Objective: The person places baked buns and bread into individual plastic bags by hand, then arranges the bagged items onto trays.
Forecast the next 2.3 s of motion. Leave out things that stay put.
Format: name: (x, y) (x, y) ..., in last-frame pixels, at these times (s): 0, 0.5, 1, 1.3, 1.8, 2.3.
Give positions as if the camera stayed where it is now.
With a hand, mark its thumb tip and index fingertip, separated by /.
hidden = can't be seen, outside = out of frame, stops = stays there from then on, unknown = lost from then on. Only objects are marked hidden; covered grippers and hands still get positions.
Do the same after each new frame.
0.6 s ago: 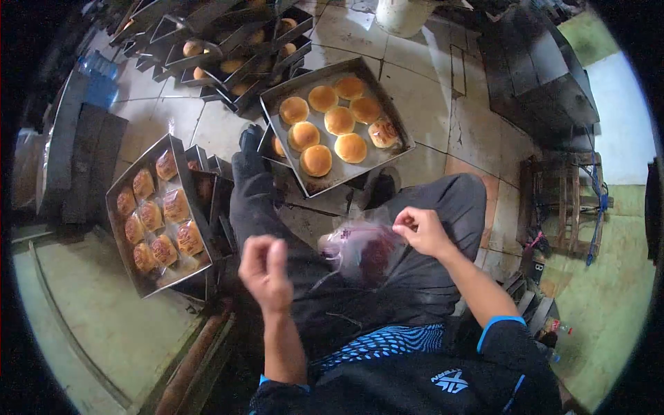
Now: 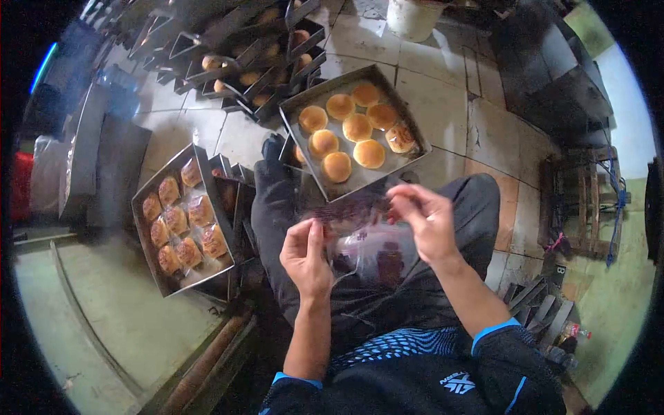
clear printed plastic bag: (355, 216) (334, 215) (327, 195) (317, 193) (333, 214) (280, 190)
left hand: (316, 223)/(317, 221) (297, 227)/(314, 217) (291, 224)/(293, 214) (275, 212)/(283, 201) (302, 220)/(305, 213) (249, 206)/(259, 207)
right hand: (392, 202)/(390, 191) (376, 237)/(366, 228) (380, 182)/(375, 174) (374, 190)/(371, 183) (365, 206)/(360, 198) (329, 181)/(326, 178)

